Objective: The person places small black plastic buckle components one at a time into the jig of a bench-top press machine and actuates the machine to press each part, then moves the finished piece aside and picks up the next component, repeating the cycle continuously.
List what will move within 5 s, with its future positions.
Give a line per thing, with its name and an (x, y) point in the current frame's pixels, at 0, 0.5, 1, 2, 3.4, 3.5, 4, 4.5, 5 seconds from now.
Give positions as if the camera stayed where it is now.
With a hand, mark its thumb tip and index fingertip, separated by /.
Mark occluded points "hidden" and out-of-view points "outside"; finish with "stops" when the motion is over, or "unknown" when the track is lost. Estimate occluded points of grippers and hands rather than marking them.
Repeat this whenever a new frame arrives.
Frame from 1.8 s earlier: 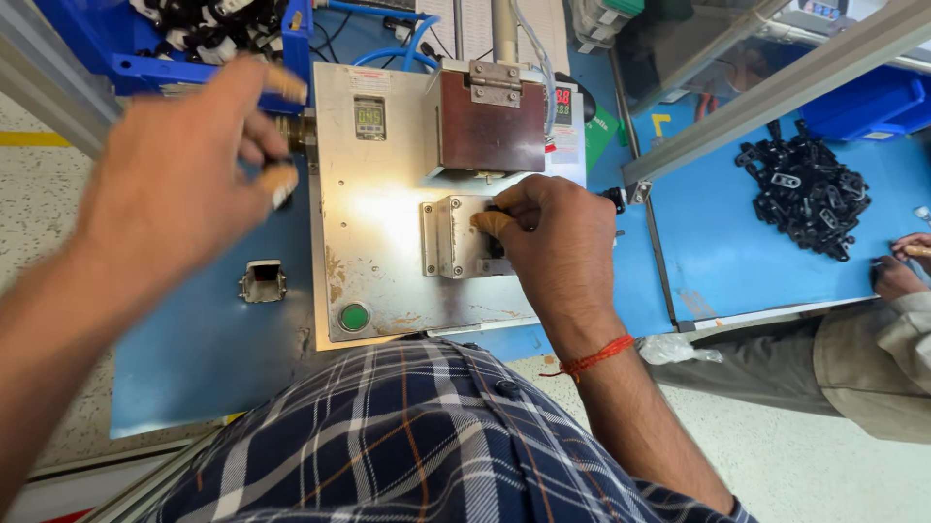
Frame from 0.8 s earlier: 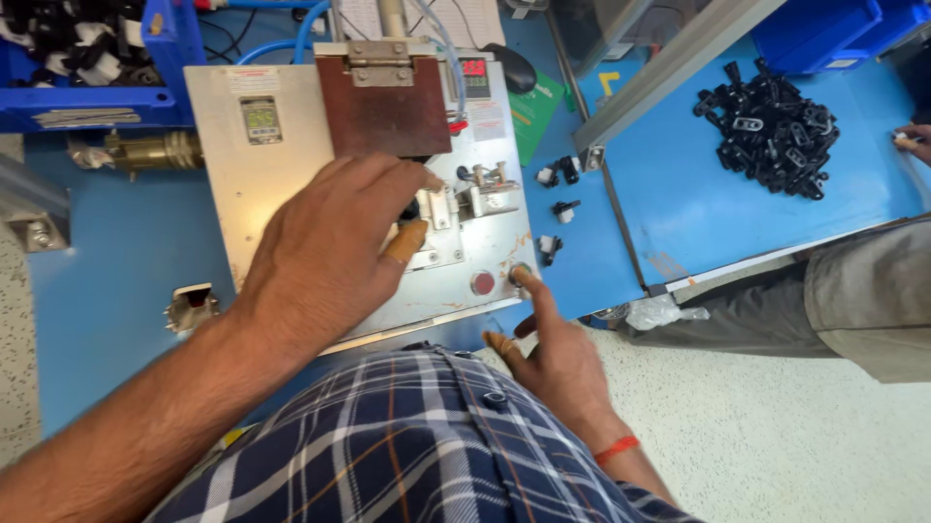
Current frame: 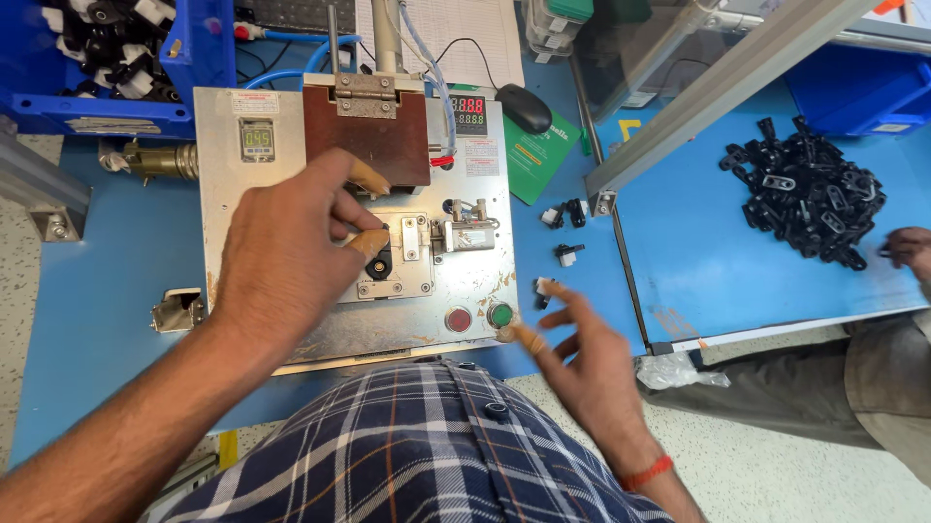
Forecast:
black and white plastic buckle part: (378, 257) (378, 257) (378, 257) (378, 257) (387, 152) (286, 63) (194, 228) (138, 157) hidden
black and white plastic buckle part: (541, 292) (547, 280) (552, 294) (518, 386) (423, 282) (397, 263) (382, 250) stops
left hand: (370, 242)/(367, 194) (363, 234)/(348, 178) (354, 242)/(356, 184) (385, 258)/(378, 203) (381, 94)/(375, 90) (293, 58)/(263, 43) (187, 191)/(185, 142) (206, 140)/(144, 58) (412, 270)/(422, 232)
right hand: (519, 338)/(547, 290) (525, 279)/(549, 268) (539, 293)/(555, 277) (500, 397)/(513, 309) (438, 265)/(458, 255) (415, 250)/(439, 237) (397, 234)/(415, 215) (480, 369)/(525, 316) (480, 394)/(521, 312)

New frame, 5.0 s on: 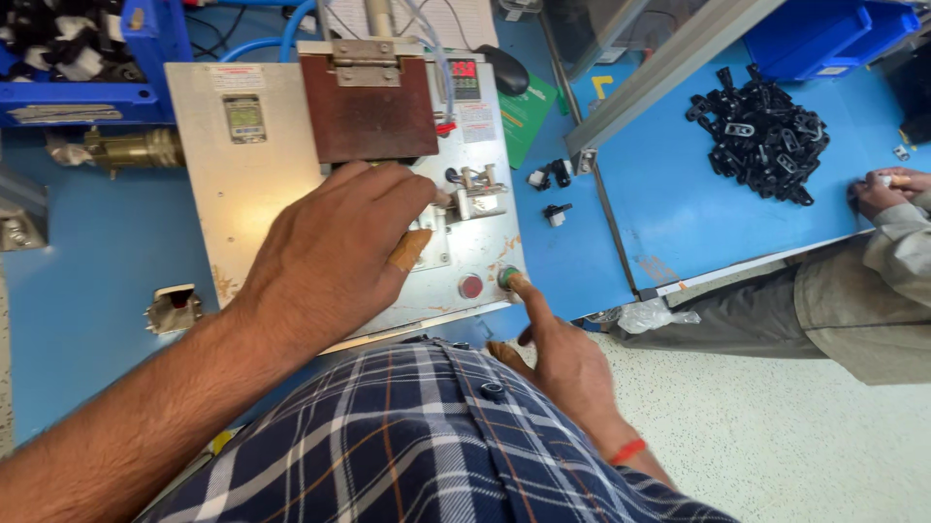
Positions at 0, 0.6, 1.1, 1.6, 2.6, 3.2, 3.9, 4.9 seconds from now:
black and white plastic buckle part: (396, 225) (396, 225) (396, 225) (396, 225) (396, 225) (396, 225) (396, 225) (383, 6)
black and white plastic buckle part: (556, 214) (556, 214) (556, 214) (544, 212) (532, 321) (525, 329) (508, 340) (441, 246)
left hand: (423, 240)/(428, 200) (386, 218)/(390, 185) (380, 211)/(365, 151) (369, 210)/(353, 144) (374, 214)/(366, 144) (402, 250)/(394, 176) (404, 239)/(400, 170) (361, 34)/(338, 42)
right hand: (486, 354)/(517, 272) (498, 348)/(510, 271) (538, 257)/(554, 248) (538, 225)/(535, 196) (505, 336)/(510, 261) (501, 344)/(513, 263) (495, 346)/(508, 276) (452, 235)/(462, 210)

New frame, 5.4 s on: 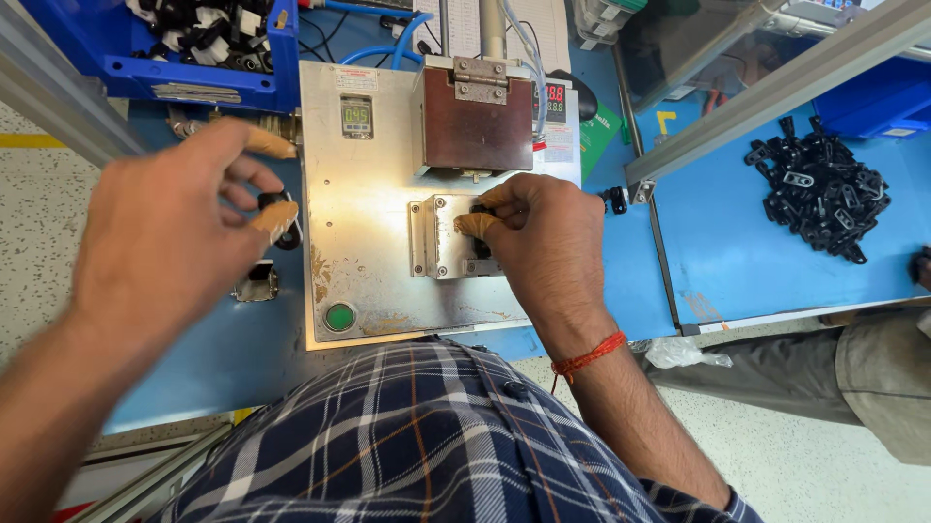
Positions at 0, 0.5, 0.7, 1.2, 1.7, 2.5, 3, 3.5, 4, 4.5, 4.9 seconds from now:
black and white plastic buckle part: (597, 205) (597, 205) (597, 205) (597, 205) (597, 205) (597, 205) (597, 205) (597, 205) (597, 205) (572, 199) (578, 202)
right hand: (466, 220)/(483, 203) (534, 321)/(574, 279) (522, 354)/(568, 293) (523, 369)/(559, 293) (520, 366)/(556, 290) (523, 373)/(570, 299) (521, 373)/(566, 299) (554, 373)/(553, 295) (576, 302)/(599, 273) (570, 191)/(576, 170) (571, 212)/(578, 193)

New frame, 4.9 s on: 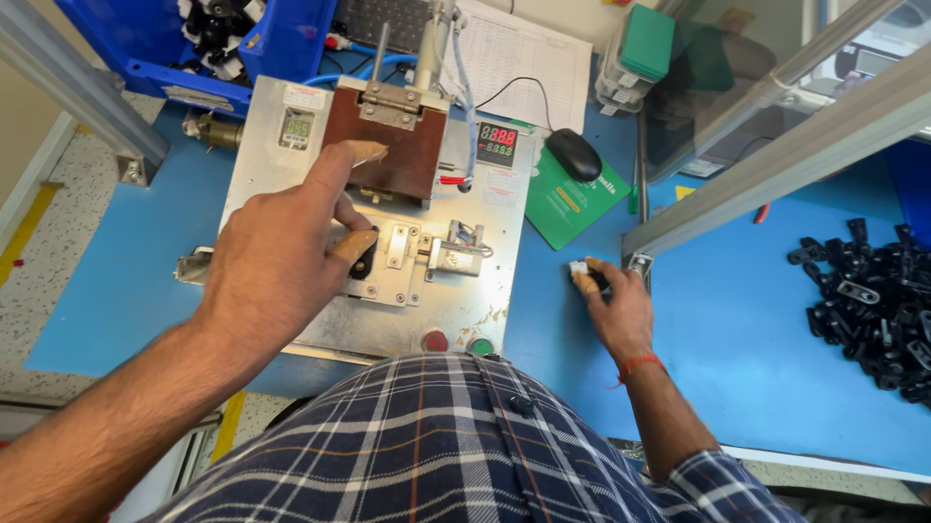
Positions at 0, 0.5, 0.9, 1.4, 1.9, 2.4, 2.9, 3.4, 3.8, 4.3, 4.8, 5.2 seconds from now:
black and white plastic buckle part: (362, 257) (362, 257) (362, 257) (362, 257) (362, 257) (362, 257) (375, 278) (186, 81) (177, 200) (158, 33) hidden hidden
black and white plastic buckle part: (580, 272) (593, 352) (563, 393) (472, 425) (446, 434) (464, 424) (425, 364) (384, 271) (374, 267) stops
left hand: (352, 249)/(358, 163) (356, 255)/(349, 168) (328, 262)/(355, 180) (385, 265)/(422, 198) (400, 266)/(439, 200) (403, 271)/(437, 203) (417, 253)/(451, 190) (214, 68)/(186, 21) (199, 173)/(171, 95) (263, 95)/(237, 22) (376, 271)/(391, 232) (409, 272)/(420, 254)
right hand: (578, 282)/(591, 264) (580, 348)/(602, 336) (548, 377)/(555, 366) (459, 406)/(495, 343) (462, 423)/(539, 368) (468, 411)/(503, 392) (463, 349)/(492, 344) (403, 257)/(431, 250) (391, 248)/(422, 239) (454, 403)/(531, 364) (452, 419)/(531, 358) (448, 415)/(531, 357)

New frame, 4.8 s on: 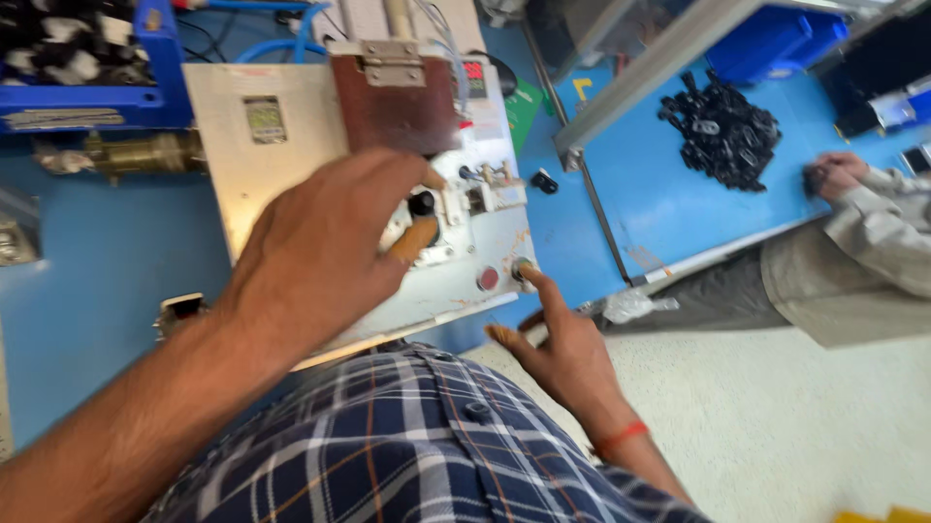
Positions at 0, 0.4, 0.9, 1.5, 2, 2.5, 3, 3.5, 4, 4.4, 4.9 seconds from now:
black and white plastic buckle part: (423, 215) (423, 215) (423, 215) (423, 215) (423, 215) (423, 215) (423, 215) (423, 215) (423, 215) (432, 112) (191, 236)
black and white plastic buckle part: (544, 182) (544, 182) (544, 182) (544, 182) (518, 182) (525, 231) (524, 323) (523, 346) (509, 351) (458, 247) (423, 224)
left hand: (424, 231)/(421, 189) (432, 224)/(434, 204) (412, 209)/(422, 180) (362, 224)/(356, 167) (365, 217)/(338, 144) (360, 218)/(327, 159) (401, 224)/(398, 158) (425, 225)/(439, 155) (421, 216)/(430, 152) (413, 86)/(395, 43) (186, 197)/(136, 115)
right hand: (486, 341)/(525, 263) (481, 339)/(526, 262) (485, 348)/(517, 264) (760, 26)/outside (502, 210)/(511, 164) (513, 220)/(508, 218) (510, 332)/(493, 268) (505, 327)/(516, 288) (505, 345)/(501, 332) (466, 240)/(472, 222) (405, 212)/(426, 197)

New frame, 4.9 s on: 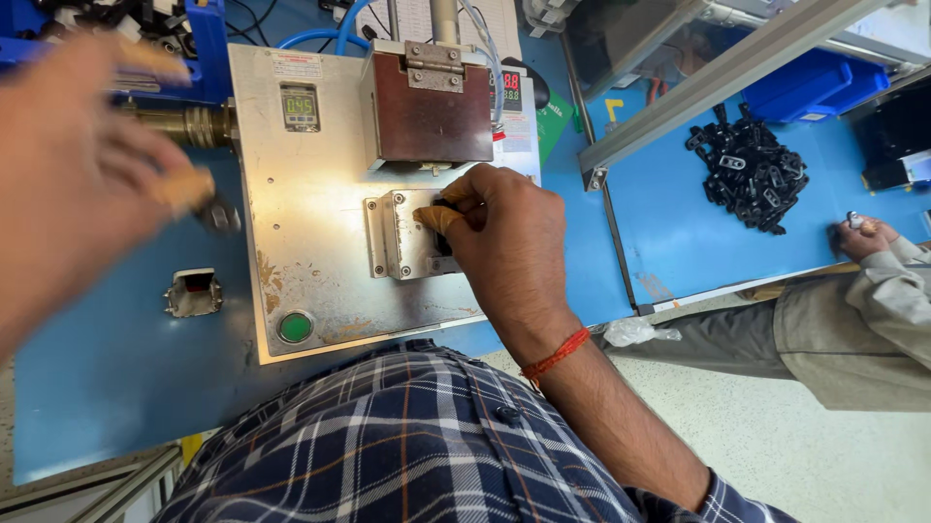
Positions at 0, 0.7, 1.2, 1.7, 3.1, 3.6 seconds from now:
left hand: (215, 173)/(178, 88) (416, 234)/(410, 173) (427, 231)/(433, 188) (409, 218)/(405, 174) (379, 215)/(368, 174) (399, 226)/(389, 195)
right hand: (426, 214)/(448, 201) (483, 355)/(533, 283) (490, 357)/(525, 281) (528, 345)/(511, 280) (538, 320)/(494, 274) (532, 332)/(500, 275)

